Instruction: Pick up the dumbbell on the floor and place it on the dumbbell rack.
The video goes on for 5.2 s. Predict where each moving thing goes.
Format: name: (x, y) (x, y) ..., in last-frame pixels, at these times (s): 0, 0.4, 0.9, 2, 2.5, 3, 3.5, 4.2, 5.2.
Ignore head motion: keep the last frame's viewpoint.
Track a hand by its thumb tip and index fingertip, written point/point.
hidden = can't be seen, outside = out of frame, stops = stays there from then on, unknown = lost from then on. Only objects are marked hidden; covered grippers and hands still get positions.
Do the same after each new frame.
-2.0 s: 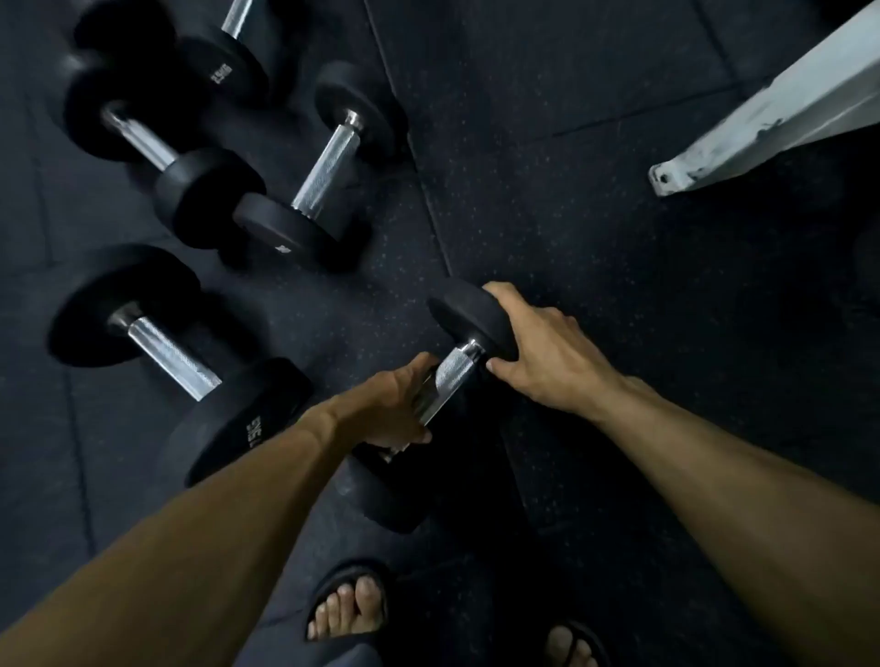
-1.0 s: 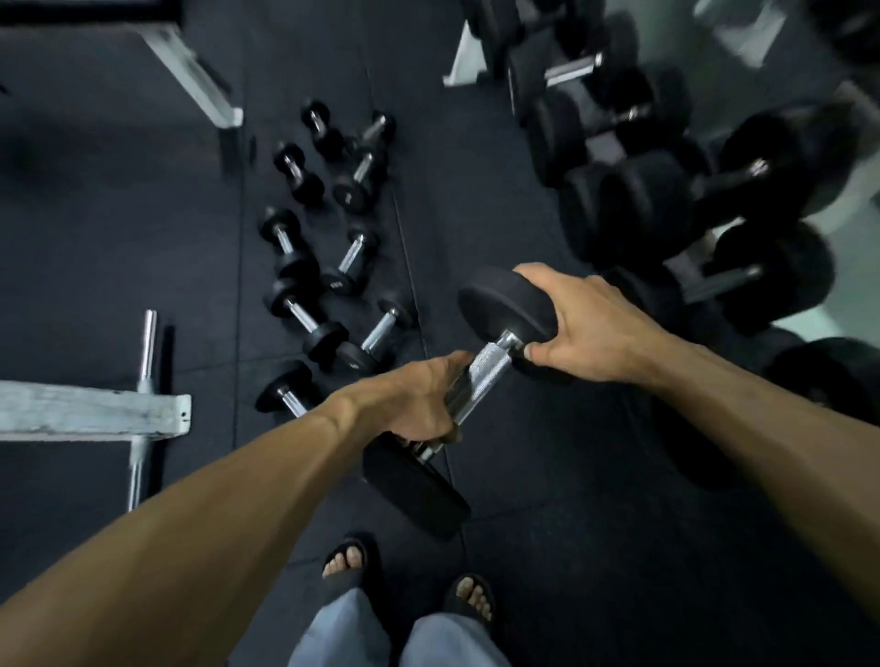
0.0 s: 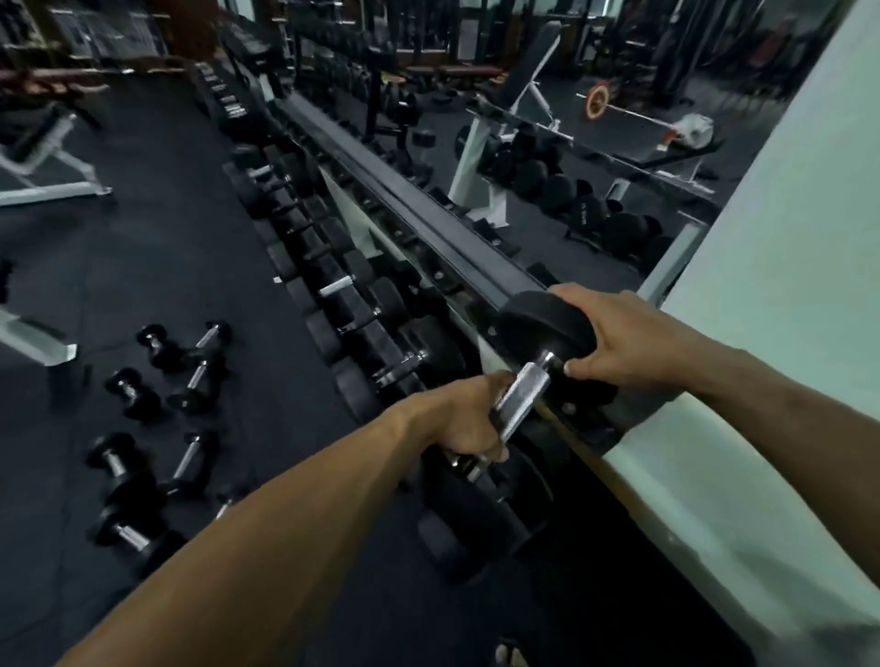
large black dumbbell with chrome handle: (506, 417) (618, 355) (610, 358) hidden hidden hidden hidden hidden hidden
large black dumbbell with chrome handle: (123, 643) (123, 643) (123, 643) (123, 643) (123, 643) (123, 643) (123, 647) (120, 645) outside
left hand: (503, 452)/(517, 385) (616, 381)/(620, 336) (610, 380)/(609, 342) (146, 538)/(123, 522) outside (85, 641)/(72, 651) (147, 647)/(119, 642) (145, 650)/(115, 635) (25, 479)/(28, 410)
right hand: (559, 371)/(529, 293) (663, 316)/(640, 274) (649, 327)/(630, 292) (187, 425)/(180, 370) outside (66, 602)/(48, 590) (109, 628)/(82, 626) (115, 611)/(85, 612) (10, 390)/outside

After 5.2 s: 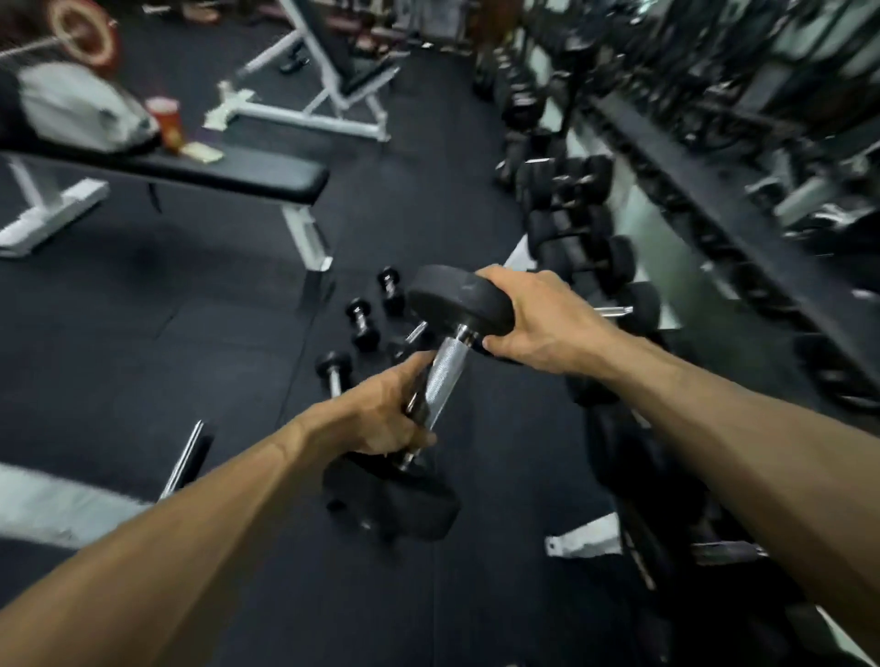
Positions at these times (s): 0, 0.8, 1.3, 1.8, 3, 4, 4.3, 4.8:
large black dumbbell with chrome handle: (436, 392) outside outside outside hidden hidden hidden hidden
left hand: (431, 437)/(446, 358) outside outside outside (552, 400)/(526, 388) (402, 499)/(395, 478) (387, 505)/(392, 481) (391, 506)/(398, 482)
right hand: (480, 342)/(464, 292) outside outside outside (584, 333)/(570, 299) (422, 474)/(422, 453) (415, 481)/(414, 449) (423, 474)/(417, 445)

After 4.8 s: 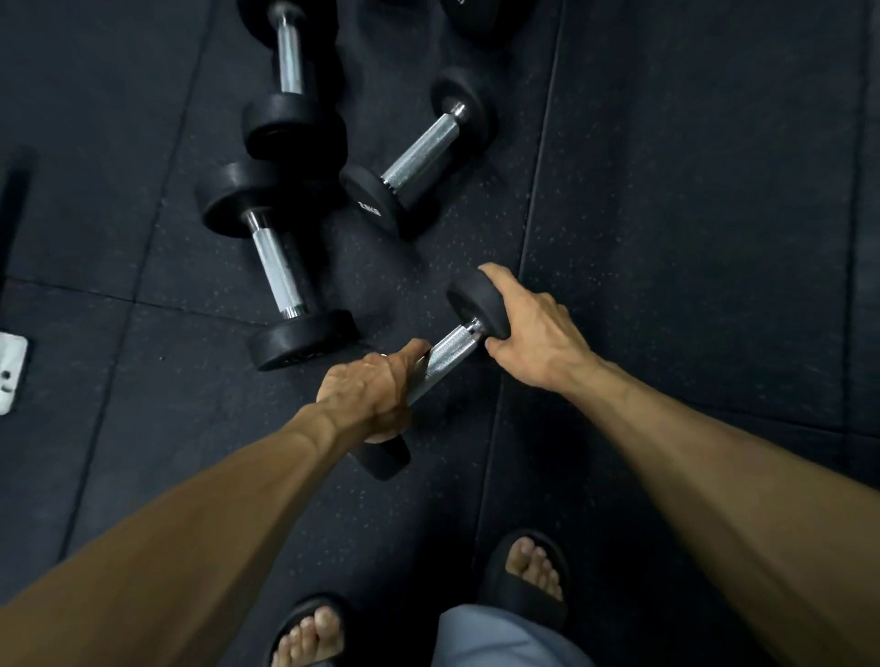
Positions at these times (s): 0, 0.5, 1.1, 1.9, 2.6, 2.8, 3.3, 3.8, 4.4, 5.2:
medium black dumbbell with chrome handle: (437, 364) (656, 262) hidden hidden hidden hidden hidden hidden hidden hidden
left hand: (402, 397)/(425, 343) (468, 374)/(592, 172) unknown
right hand: (488, 339)/(483, 261) outside unknown

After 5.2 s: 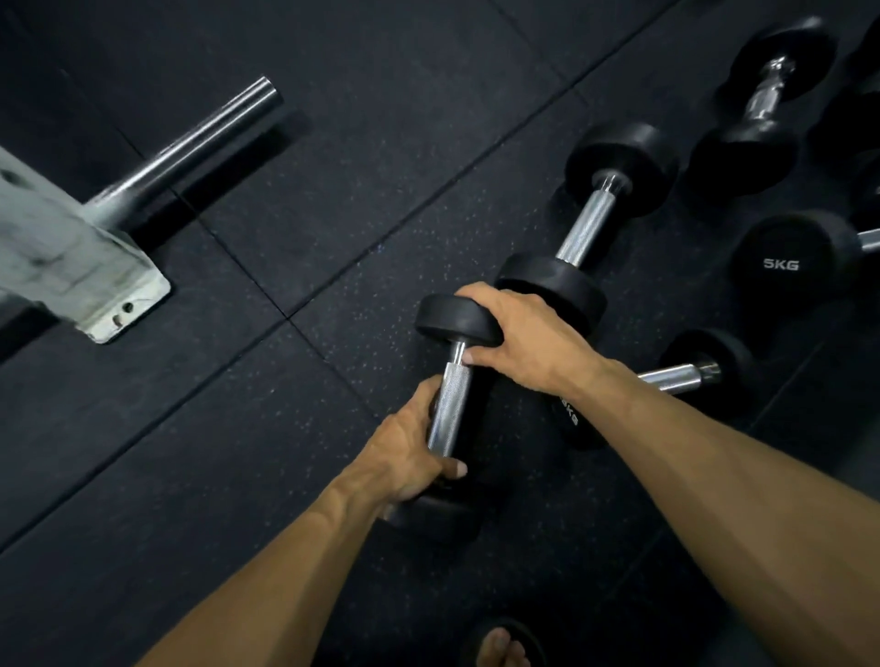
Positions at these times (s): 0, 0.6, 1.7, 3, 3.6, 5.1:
medium black dumbbell with chrome handle: (447, 410) (472, 437) hidden hidden hidden hidden
left hand: (461, 472)/(450, 375) (478, 511)/(472, 386) unknown
right hand: (462, 358)/(454, 305) (512, 371)/(503, 296) unknown

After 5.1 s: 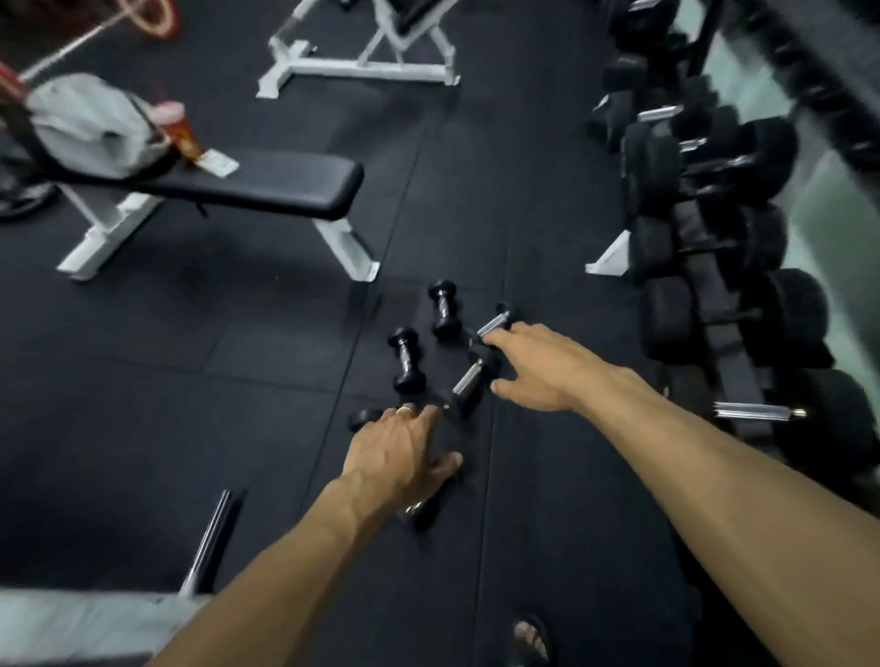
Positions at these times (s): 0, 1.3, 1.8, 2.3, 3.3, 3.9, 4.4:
small black 2.5 kg dumbbell: (417, 506) (427, 484) (431, 464) (440, 370) outside outside outside
left hand: (462, 449)/(437, 423) (414, 509)/(423, 486) (427, 497)/(434, 466) (439, 425)/(451, 382) outside outside outside
right hand: (492, 380)/(488, 341) (447, 473)/(437, 450) (459, 448)/(441, 424) (489, 345)/(463, 319) outside outside outside

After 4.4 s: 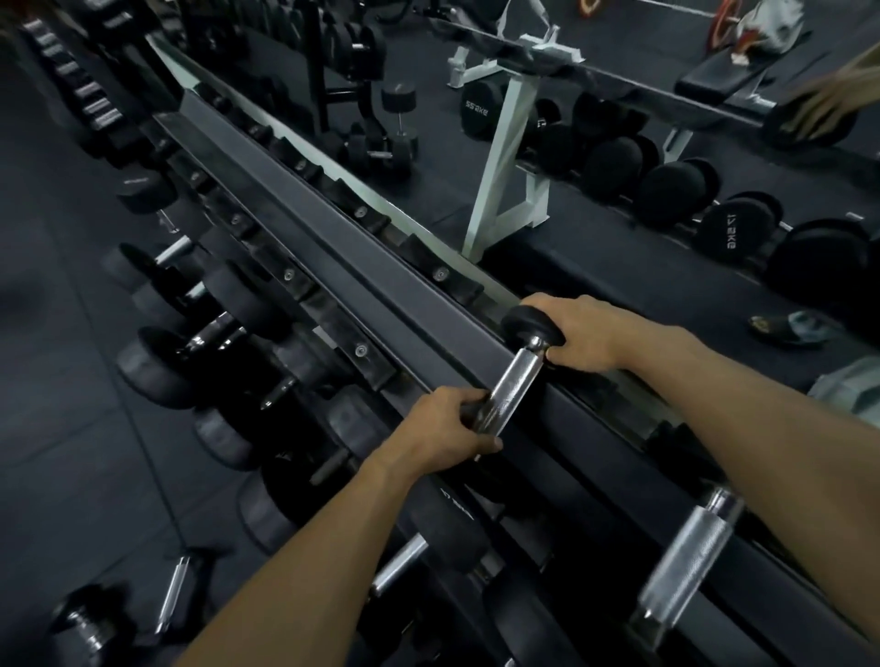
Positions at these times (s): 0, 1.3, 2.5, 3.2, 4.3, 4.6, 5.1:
small black 2.5 kg dumbbell: (507, 393) hidden hidden hidden hidden hidden (468, 388)
medium black dumbbell with chrome handle: hidden hidden outside outside hidden outside (309, 301)
left hand: (499, 446)/(500, 408) outside outside outside unknown
right hand: (543, 351)/(513, 314) outside outside outside unknown

